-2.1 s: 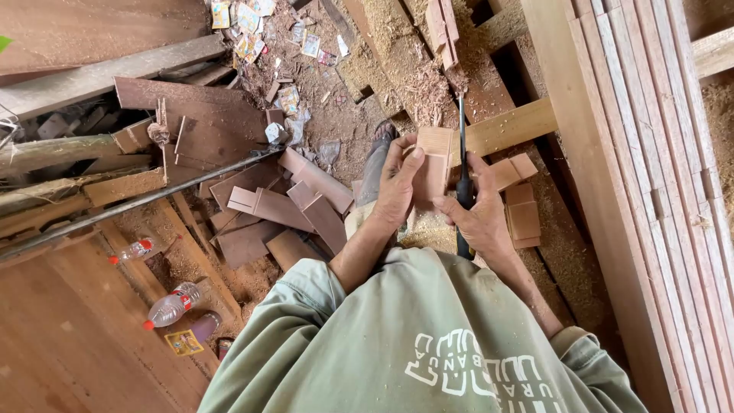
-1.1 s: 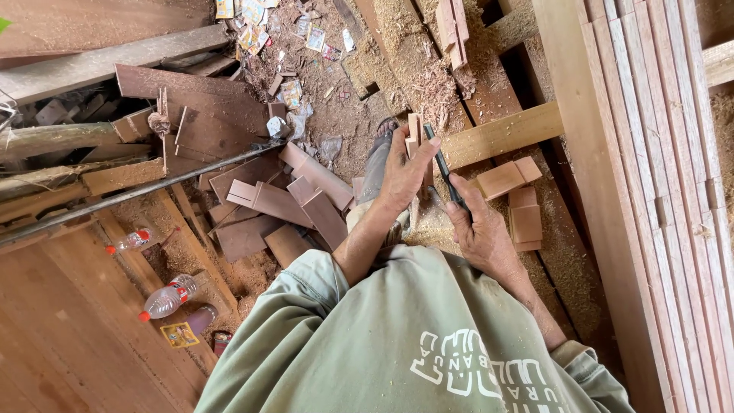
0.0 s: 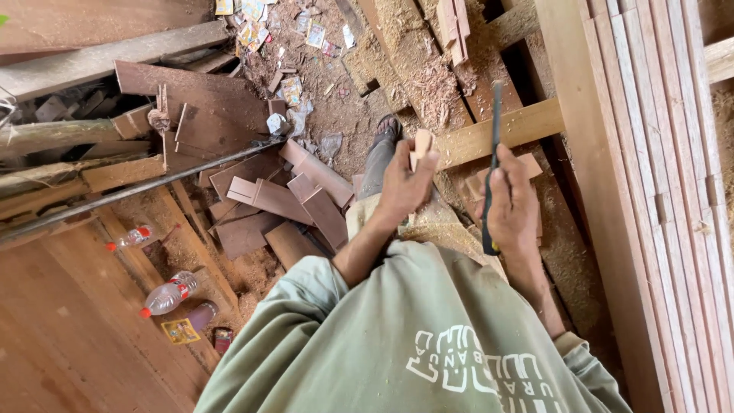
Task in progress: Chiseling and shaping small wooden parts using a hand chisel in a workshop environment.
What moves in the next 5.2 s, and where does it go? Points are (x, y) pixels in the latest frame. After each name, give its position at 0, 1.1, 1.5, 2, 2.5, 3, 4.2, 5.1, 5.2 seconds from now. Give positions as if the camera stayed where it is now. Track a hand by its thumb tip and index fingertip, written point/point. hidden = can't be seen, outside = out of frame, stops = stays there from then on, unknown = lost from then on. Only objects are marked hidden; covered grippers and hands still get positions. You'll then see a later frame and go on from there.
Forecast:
chisel with black and yellow handle: (493, 169) (450, 189) (499, 175) (461, 202) (454, 207) (450, 205) (445, 195) (473, 171) (466, 160)
small wooden block with tenon ends: (421, 156) (418, 146) (430, 151) (409, 164) (407, 165) (405, 166) (407, 164) (411, 180) (415, 183)
left hand: (443, 154)/(430, 150) (446, 140)/(417, 131) (457, 167)/(424, 130) (421, 174)/(402, 156) (421, 174)/(398, 160) (421, 174)/(398, 161) (422, 173)/(399, 160) (433, 197)/(409, 153) (433, 204)/(417, 163)
right hand: (501, 172)/(499, 148) (449, 202)/(448, 175) (495, 173)/(504, 152) (459, 215)/(457, 192) (455, 218)/(450, 195) (450, 215)/(447, 193) (444, 196)/(438, 176) (451, 185)/(463, 171) (442, 183)/(453, 164)

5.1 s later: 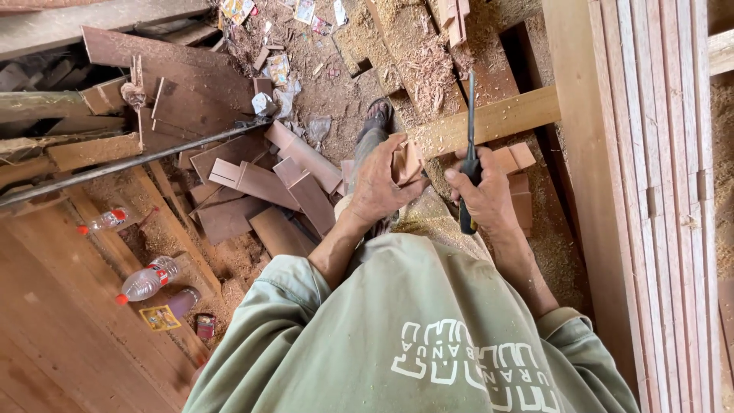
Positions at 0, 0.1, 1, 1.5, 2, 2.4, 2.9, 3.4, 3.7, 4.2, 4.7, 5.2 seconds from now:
chisel with black and yellow handle: (470, 155) (464, 144) (456, 160) (445, 193) (445, 195) (445, 196) (429, 178) (444, 192) (444, 192) (442, 187) (435, 184) (423, 169)
small wooden block with tenon ends: (405, 163) (408, 167) (399, 155) (397, 150) stops
left hand: (428, 182)/(403, 134) (427, 189)/(411, 145) (411, 173)/(392, 146) (411, 161)/(390, 148) stops
right hand: (447, 170)/(459, 156) (437, 168)/(449, 148) (437, 168)/(450, 151) (444, 205)/(441, 179) (444, 208)/(440, 183) (445, 207)/(441, 184) (426, 184)/(420, 162) (442, 205)/(439, 178) (444, 204)/(440, 181) (442, 193)/(436, 171) (435, 192)/(426, 170) (424, 175)/(416, 155)

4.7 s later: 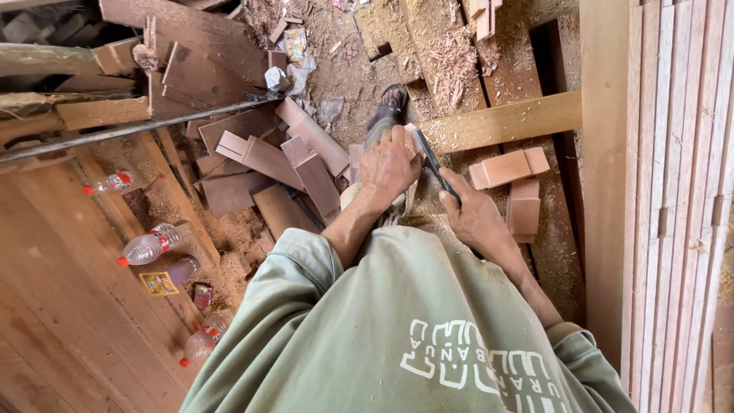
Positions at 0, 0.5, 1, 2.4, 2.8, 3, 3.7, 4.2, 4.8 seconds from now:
chisel with black and yellow handle: (444, 184) (434, 168) (433, 163) (450, 152) (487, 174) (514, 215) outside outside outside
small wooden block with tenon ends: (406, 145) (407, 142) (408, 142) (434, 129) (462, 141) (492, 160) (713, 273) (709, 269) (709, 254)
left hand: (421, 156)/(403, 142) (419, 157)/(403, 141) (419, 162)/(403, 143) (435, 99)/(436, 91) (465, 103)/(458, 100) (480, 137)/(481, 124) (436, 155)/(437, 142) (439, 148)/(435, 134) (444, 149)/(440, 134)
right hand: (443, 193)/(437, 169) (434, 174)/(428, 152) (428, 171)/(427, 150) (420, 167)/(449, 162) (449, 171)/(488, 172) (486, 193)/(502, 193) (721, 300)/(732, 313) (719, 295)/(733, 307) (723, 271)/outside

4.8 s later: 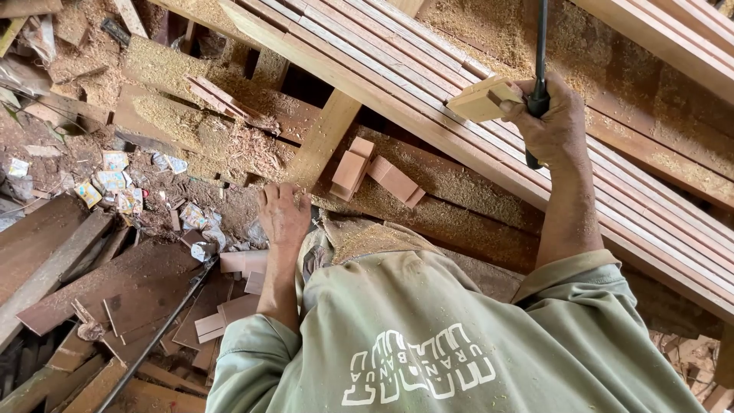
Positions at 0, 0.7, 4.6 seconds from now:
chisel with black and yellow handle: (539, 86) (487, 67) hidden
small wooden block with tenon ends: (484, 101) (460, 93) (261, 201)
left hand: (305, 196)/(292, 190) (310, 190)/(299, 188) (282, 214)/(271, 203)
right hand: (502, 103)/(515, 93) (464, 94)/(482, 79) unknown

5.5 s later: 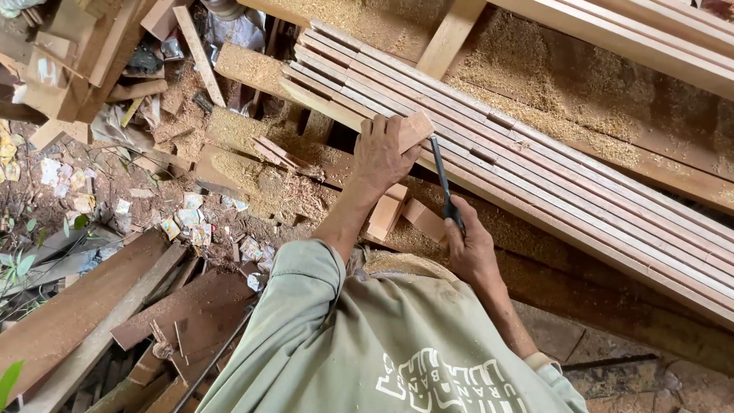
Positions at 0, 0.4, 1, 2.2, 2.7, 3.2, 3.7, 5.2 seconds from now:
chisel with black and yellow handle: (447, 198) (446, 192) (445, 181) (438, 178) (434, 159) (436, 159) (479, 185) (450, 184)
left hand: (421, 150)/(398, 122) (424, 150)/(399, 124) (427, 147)/(399, 126) (421, 148)/(396, 127) (418, 149)/(395, 126) (419, 145)/(395, 126) (415, 152)/(401, 129) (443, 141)/(404, 111)
right hand: (447, 222)/(450, 199) (449, 212)/(451, 190) (447, 204)/(449, 181) (439, 196)/(440, 172) (438, 180)/(438, 159) (438, 180)/(438, 159) (471, 207)/(485, 184) (449, 204)/(453, 181)

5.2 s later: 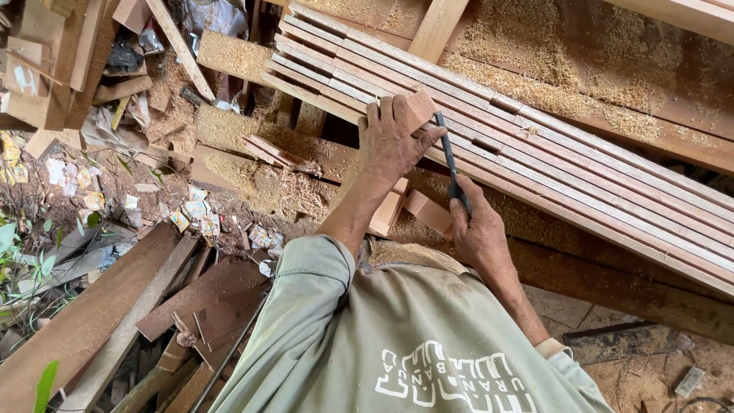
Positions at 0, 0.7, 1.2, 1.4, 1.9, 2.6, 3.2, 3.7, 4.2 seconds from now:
chisel with black and yellow handle: (454, 179) (453, 170) (453, 164) (451, 163) (442, 142) (449, 150) (456, 165) (555, 211) (511, 208)
small wooden block with tenon ends: (413, 115) (410, 113) (411, 108) (411, 113) (412, 120) (411, 118) (412, 123) (484, 245) (471, 228)
left hand: (446, 133)/(401, 100) (443, 128)/(403, 104) (443, 126)/(404, 102) (440, 126)/(402, 102) (437, 130)/(400, 103) (433, 131)/(398, 103) (432, 136)/(402, 104) (473, 243)/(501, 230) (370, 179)/(368, 171)
right hand: (455, 202)/(458, 175) (452, 191)/(454, 165) (453, 187)/(454, 162) (454, 184)/(452, 159) (447, 164)/(444, 140) (451, 171)/(450, 148) (456, 189)/(461, 164) (523, 232)/(542, 220) (495, 232)/(511, 215)

